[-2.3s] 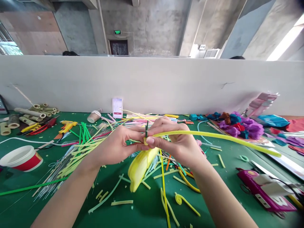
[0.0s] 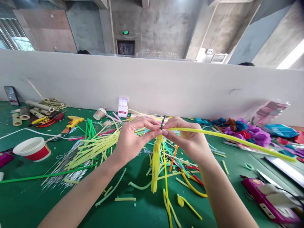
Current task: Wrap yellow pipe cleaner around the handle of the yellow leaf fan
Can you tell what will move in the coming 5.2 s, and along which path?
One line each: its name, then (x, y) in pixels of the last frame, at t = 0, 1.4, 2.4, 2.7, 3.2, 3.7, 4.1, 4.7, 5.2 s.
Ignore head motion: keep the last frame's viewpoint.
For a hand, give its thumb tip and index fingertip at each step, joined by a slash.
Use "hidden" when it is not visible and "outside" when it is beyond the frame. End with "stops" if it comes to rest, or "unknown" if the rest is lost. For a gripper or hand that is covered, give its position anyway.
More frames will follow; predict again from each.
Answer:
yellow leaf fan: (156, 161) (149, 165) (155, 174) (153, 163) (149, 163) (156, 158) (145, 158) (156, 169) (157, 160)
yellow pipe cleaner: (229, 137) (235, 148) (226, 142) (224, 145) (209, 132) (225, 143) (220, 136) (216, 134) (203, 132)
left hand: (161, 130)/(160, 131) (164, 135)/(157, 139) (162, 139)/(164, 144) (164, 135)/(160, 131) (161, 137)/(160, 144) (163, 135)/(157, 139) (164, 134)/(164, 141) (164, 135)/(157, 137) (163, 135)/(164, 141)

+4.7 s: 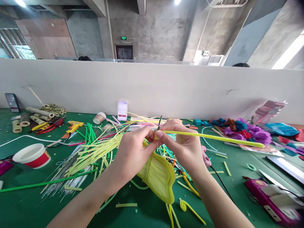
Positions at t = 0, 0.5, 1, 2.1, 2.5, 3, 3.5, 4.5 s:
yellow leaf fan: (155, 174) (155, 164) (147, 171) (149, 170) (160, 169) (153, 167) (154, 175) (144, 173)
yellow pipe cleaner: (211, 137) (199, 135) (208, 147) (198, 133) (202, 133) (195, 130) (193, 130) (186, 129)
left hand: (162, 138)/(156, 141) (161, 139)/(162, 145) (161, 138)/(163, 140) (161, 142)/(164, 148) (164, 140)/(161, 141) (162, 143)/(168, 144) (162, 141)/(162, 144) (163, 140)/(167, 145)

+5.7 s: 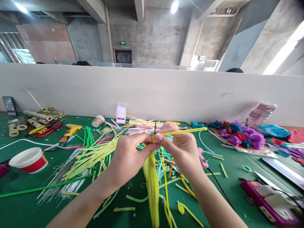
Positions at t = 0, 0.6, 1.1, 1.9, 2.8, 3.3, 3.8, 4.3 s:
yellow leaf fan: (152, 181) (152, 167) (144, 180) (147, 185) (146, 186) (151, 175) (150, 190) (153, 174)
yellow pipe cleaner: (181, 132) (182, 132) (180, 132) (174, 130) (173, 131) (172, 132) (169, 130) (167, 130)
left hand: (158, 144)/(157, 147) (159, 142)/(157, 139) (159, 146)/(162, 153) (158, 143)/(154, 151) (159, 143)/(157, 152) (157, 141)/(155, 142) (159, 143)/(163, 149) (157, 142)/(156, 147)

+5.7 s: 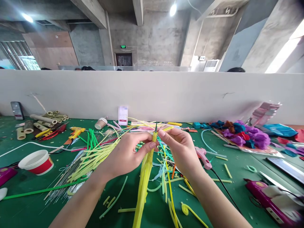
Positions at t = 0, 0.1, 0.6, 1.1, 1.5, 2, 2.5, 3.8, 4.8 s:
yellow leaf fan: (144, 181) (148, 183) (136, 188) (152, 187) (145, 181) (155, 180) (143, 172) (145, 177) (150, 176)
yellow pipe cleaner: (165, 130) (165, 130) (166, 132) (165, 133) (167, 136) (166, 132) (162, 132) (161, 136) (160, 139)
left hand: (156, 143)/(158, 150) (158, 144)/(158, 144) (158, 145)/(154, 154) (161, 148)/(163, 153) (158, 145)/(158, 150) (161, 142)/(163, 141) (157, 142)/(158, 143) (159, 145)/(157, 150) (163, 146)/(166, 152)
right hand: (159, 131)/(155, 135) (158, 131)/(154, 133) (159, 135)/(156, 137) (157, 137)/(159, 144) (158, 137)/(155, 141) (158, 135)/(158, 135) (157, 134)/(155, 133) (161, 137)/(160, 137) (161, 138)/(161, 140)

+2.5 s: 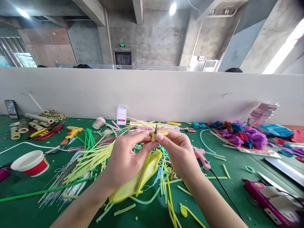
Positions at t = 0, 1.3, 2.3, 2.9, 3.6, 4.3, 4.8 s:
yellow leaf fan: (142, 175) (143, 181) (148, 180) (156, 173) (140, 178) (136, 198) (133, 173)
yellow pipe cleaner: (161, 134) (160, 138) (160, 141) (159, 142) (150, 136) (148, 137) (145, 132)
left hand: (156, 143)/(157, 145) (158, 146)/(156, 152) (162, 148)/(165, 154) (161, 147)/(164, 153) (153, 142)/(159, 139) (155, 146)/(158, 153) (150, 137)/(150, 142)
right hand: (156, 135)/(154, 134) (160, 139)/(159, 139) (160, 140)/(160, 142) (159, 142)/(161, 144) (150, 135)/(151, 138) (148, 132)/(151, 135) (146, 129)/(147, 131)

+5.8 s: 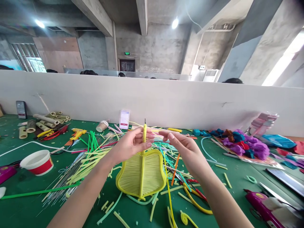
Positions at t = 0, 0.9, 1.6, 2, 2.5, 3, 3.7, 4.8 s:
yellow leaf fan: (142, 171) (134, 140) (144, 125) (148, 123) (148, 123) (148, 121) (142, 118) (121, 117)
left hand: (154, 144)/(155, 134) (129, 127)/(127, 124) (105, 111)/(117, 118) (142, 136)/(145, 125) (144, 133)/(144, 128) (143, 130)/(144, 125) (139, 127)/(137, 119) (122, 119)/(121, 113)
right hand: (168, 133)/(159, 136) (168, 135)/(175, 125) (152, 145)/(150, 149) (152, 142)/(147, 145) (147, 148)/(144, 156) (148, 147)/(140, 148) (141, 155)/(137, 151) (159, 138)/(157, 140)

